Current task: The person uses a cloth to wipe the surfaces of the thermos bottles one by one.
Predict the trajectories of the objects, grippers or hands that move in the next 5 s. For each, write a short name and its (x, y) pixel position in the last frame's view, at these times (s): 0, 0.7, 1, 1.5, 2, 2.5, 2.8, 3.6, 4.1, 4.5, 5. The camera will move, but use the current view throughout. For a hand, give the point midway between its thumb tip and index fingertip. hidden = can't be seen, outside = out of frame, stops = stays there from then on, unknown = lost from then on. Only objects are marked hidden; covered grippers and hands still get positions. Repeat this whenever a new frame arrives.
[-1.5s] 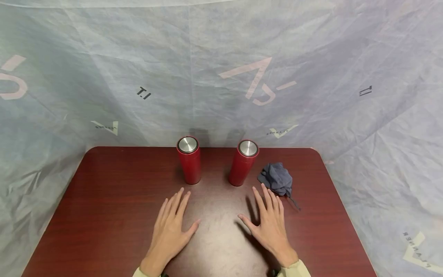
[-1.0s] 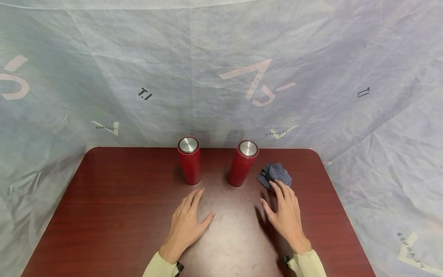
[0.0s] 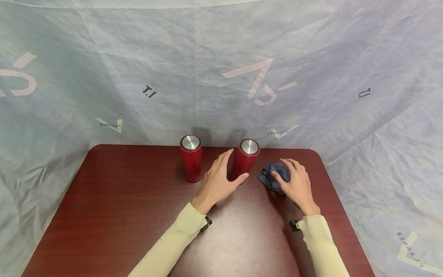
blue-gray cloth: (275, 177) (275, 177) (273, 177) (272, 176) (272, 176) (275, 176) (275, 172) (264, 160) (261, 160) (262, 162) (265, 166)
left hand: (241, 161) (250, 147) (251, 147) (252, 147) (251, 148) (246, 150) (244, 151) (242, 150) stops
right hand: (278, 167) (274, 174) (272, 175) (273, 176) (275, 175) (278, 173) (277, 168) (263, 155) (257, 156) (259, 157) (262, 162)

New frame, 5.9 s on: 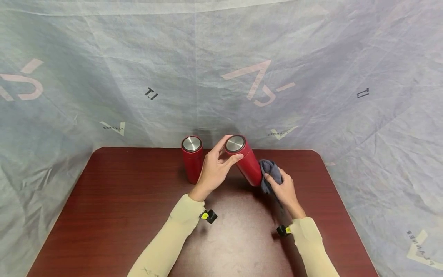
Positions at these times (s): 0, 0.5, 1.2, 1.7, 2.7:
blue-gray cloth: (270, 175) (269, 174) (264, 167) (258, 166) (256, 167)
right hand: (269, 170) (266, 169) (261, 163) (258, 161) (255, 165)

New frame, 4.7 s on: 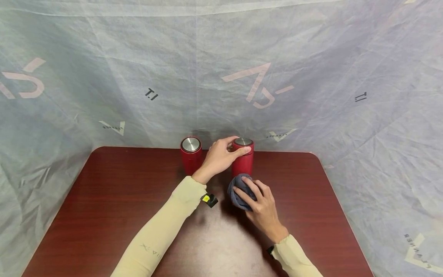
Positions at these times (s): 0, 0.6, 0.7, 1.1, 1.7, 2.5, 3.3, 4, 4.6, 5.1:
blue-gray cloth: (242, 192) (238, 205) (238, 206) (238, 202) (243, 188) (248, 177) (257, 176) (261, 172) (264, 167) (261, 161)
left hand: (245, 144) (245, 143) (245, 143) (245, 143) (245, 145) (245, 146) (245, 150) (246, 154) (246, 159) (246, 160)
right hand: (240, 195) (237, 211) (238, 211) (239, 207) (242, 189) (246, 177) (253, 178) (262, 171) (262, 160) (256, 155)

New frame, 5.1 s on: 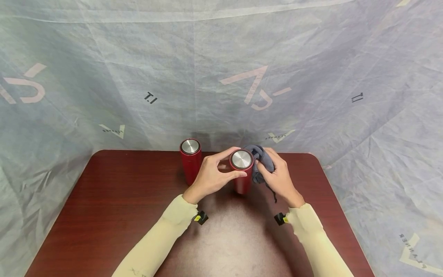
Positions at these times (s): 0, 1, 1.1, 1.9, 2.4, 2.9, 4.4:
blue-gray cloth: (260, 162) (258, 163) (259, 164) (261, 177) (261, 180) hidden (259, 165)
left hand: (245, 161) (248, 168) (248, 169) (251, 175) (250, 177) (250, 178) (247, 173)
right hand: (255, 156) (248, 159) (247, 160) (246, 169) (243, 170) (243, 170) (246, 163)

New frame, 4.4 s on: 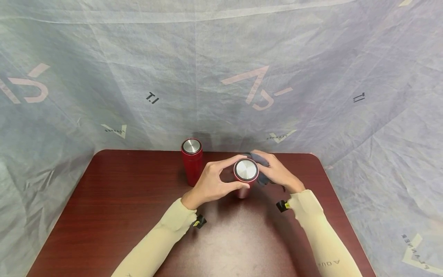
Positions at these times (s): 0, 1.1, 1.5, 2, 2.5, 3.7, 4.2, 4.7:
blue-gray cloth: (260, 165) (265, 172) (264, 175) (259, 180) (249, 187) (227, 185) (227, 189) (227, 202)
left hand: (249, 173) (245, 157) (244, 156) (246, 153) (243, 150) stops
right hand: (247, 162) (261, 165) (262, 168) (261, 178) (245, 190) (226, 191) (227, 195) (229, 207)

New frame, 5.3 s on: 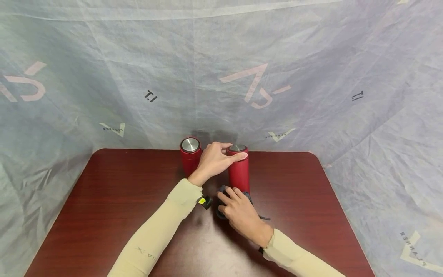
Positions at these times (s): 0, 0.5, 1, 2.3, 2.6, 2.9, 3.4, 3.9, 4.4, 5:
red thermos bottle with silver lid: (238, 177) (239, 177) (240, 177) (242, 170) stops
blue-gray cloth: (226, 202) (223, 192) (225, 190) (275, 185) (277, 181) (278, 177) (279, 174) (279, 172) stops
left hand: (240, 149) (240, 151) (242, 150) (253, 156) (253, 156) (253, 156) (244, 167) stops
right hand: (227, 208) (227, 195) (227, 194) (276, 183) (279, 176) (280, 172) (281, 168) (281, 166) stops

